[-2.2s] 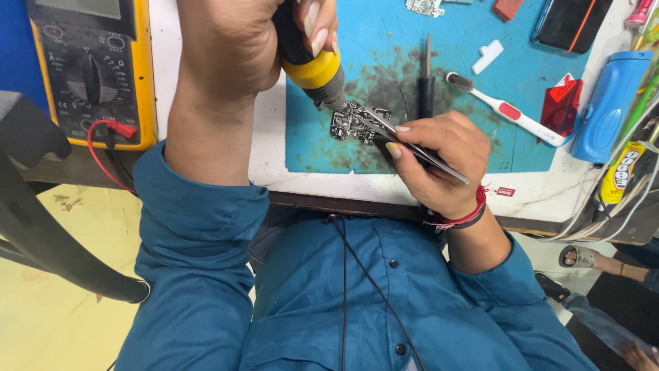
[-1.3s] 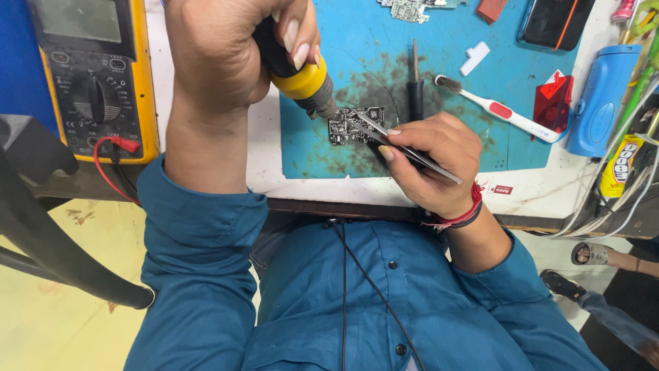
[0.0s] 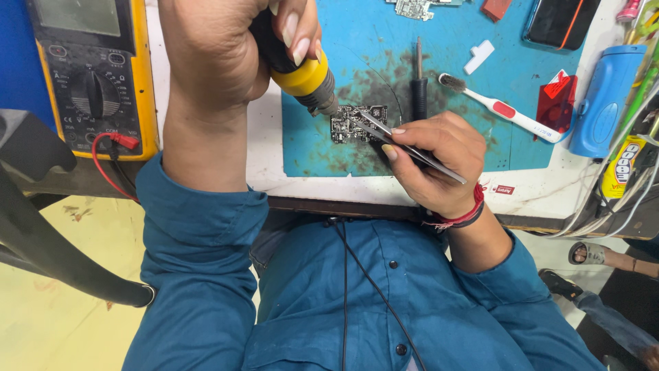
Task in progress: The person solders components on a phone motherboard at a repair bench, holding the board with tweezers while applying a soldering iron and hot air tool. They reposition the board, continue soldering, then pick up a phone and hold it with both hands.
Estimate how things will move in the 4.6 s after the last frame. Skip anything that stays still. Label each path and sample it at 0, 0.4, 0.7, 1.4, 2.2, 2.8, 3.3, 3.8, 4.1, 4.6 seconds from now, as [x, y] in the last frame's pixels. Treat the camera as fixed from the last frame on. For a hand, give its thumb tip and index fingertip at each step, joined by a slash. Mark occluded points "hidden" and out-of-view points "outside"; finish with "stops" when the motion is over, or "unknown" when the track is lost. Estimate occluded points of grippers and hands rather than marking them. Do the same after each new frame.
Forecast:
yellow and black hot air gun: [300, 74] [299, 75] [299, 75] [297, 76] outside outside outside stops
metal tweezers: [412, 147] [412, 147] [410, 147] [416, 144] [432, 145] [432, 144] [404, 195] [324, 213] [256, 175] [238, 159]
dark-handled soldering iron: [419, 99] [419, 99] [419, 99] [419, 99] [419, 99] [419, 99] [419, 99] [417, 116] [420, 107] [554, 99]
left hand: outside/[277, 33] outside/[277, 34] outside/[276, 34] outside/[265, 32] outside [16, 228]/[79, 181] [338, 210]/[347, 205] [323, 196]/[321, 183] [297, 175]/[282, 160] [279, 161]/[263, 147]
right hand: [390, 146]/[400, 134] [389, 146]/[400, 134] [387, 145]/[399, 135] [395, 142]/[409, 133] [414, 144]/[427, 136] [415, 143]/[428, 135] [389, 190]/[401, 189] [407, 170]/[427, 152] [420, 140]/[423, 130] [513, 155]/[552, 133]

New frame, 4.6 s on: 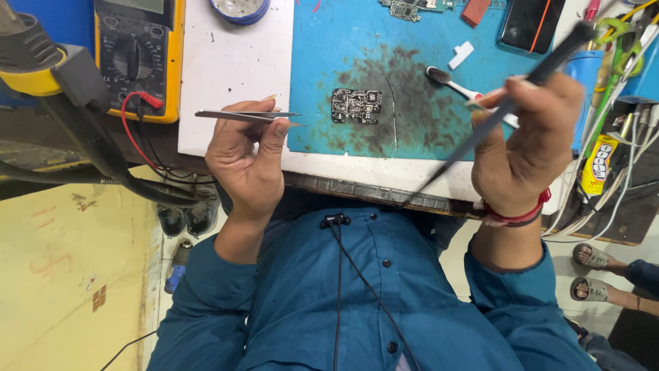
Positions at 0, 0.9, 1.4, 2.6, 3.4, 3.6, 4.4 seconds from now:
metal tweezers: [248, 116] [266, 82] [289, 81] [296, 86] [284, 86] [290, 86] [295, 86]
dark-handled soldering iron: [525, 88] [386, 117] [408, 126] [426, 142] [428, 152] [422, 152] [418, 149]
small black phone motherboard: [356, 106] [351, 103] [353, 104] [352, 104] [342, 116] stops
left hand: [284, 123]/[271, 110] [302, 91]/[291, 75] [318, 90]/[309, 73] [326, 86]/[317, 78] [319, 84]/[311, 82] [320, 86]/[313, 84] [323, 85]/[316, 83]
right hand: [486, 113]/[515, 88] [361, 134]/[369, 98] [382, 130]/[409, 93] [407, 113]/[408, 111] [405, 124]/[408, 125] [401, 126]/[405, 124] [394, 122]/[398, 120]

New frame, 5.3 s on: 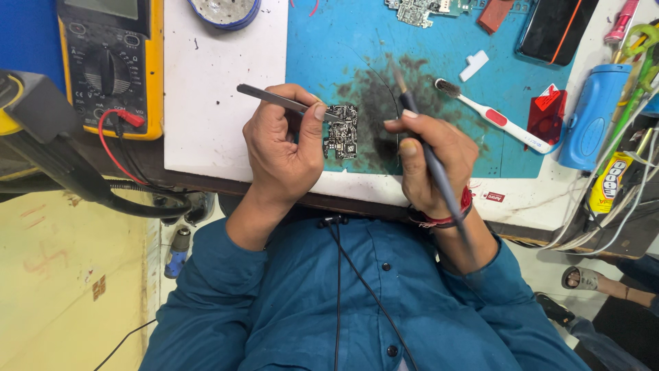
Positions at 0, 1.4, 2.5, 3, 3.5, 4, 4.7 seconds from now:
metal tweezers: [290, 104] [299, 112] [305, 113] [315, 119] stops
dark-handled soldering iron: [426, 149] [467, 161] [430, 187] [433, 184] stops
small black phone motherboard: [341, 131] [351, 131] [356, 122] stops
left hand: [319, 103]/[311, 101] [332, 117]/[323, 112] [337, 113]/[327, 111] [348, 121]/[338, 118] stops
right hand: [402, 138]/[406, 118] [440, 150]/[448, 129] [403, 167]/[410, 164] [405, 163]/[413, 161] stops

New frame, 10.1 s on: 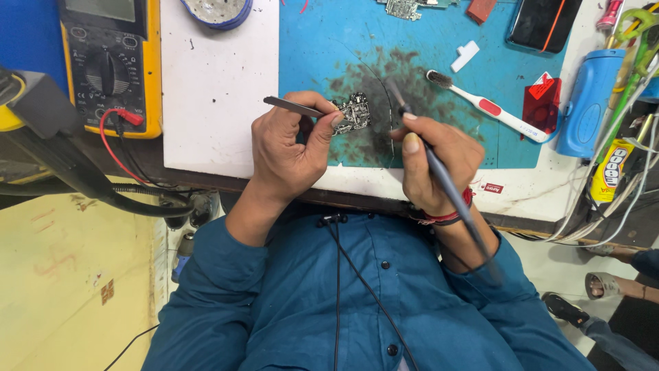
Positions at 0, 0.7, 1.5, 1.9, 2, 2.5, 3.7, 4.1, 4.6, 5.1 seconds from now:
metal tweezers: [305, 109] [138, 32] [153, 43] [160, 48] [238, 79] [303, 124] [301, 118] stops
dark-handled soldering iron: [429, 158] [403, 158] [405, 150] [439, 145] [447, 150] [436, 158] [427, 161] stops
left hand: [339, 111]/[329, 109] [184, 15]/[174, 14] [183, 1]/[185, 39] [215, 37]/[203, 39] [277, 72]/[265, 73] [341, 115]/[327, 116] [336, 110]/[322, 114] stops
right hand: [409, 134]/[409, 120] [375, 141]/[382, 118] [377, 136]/[387, 112] [413, 128]/[429, 106] [419, 133]/[427, 115] [410, 136]/[409, 136] [399, 139]/[400, 139] stops

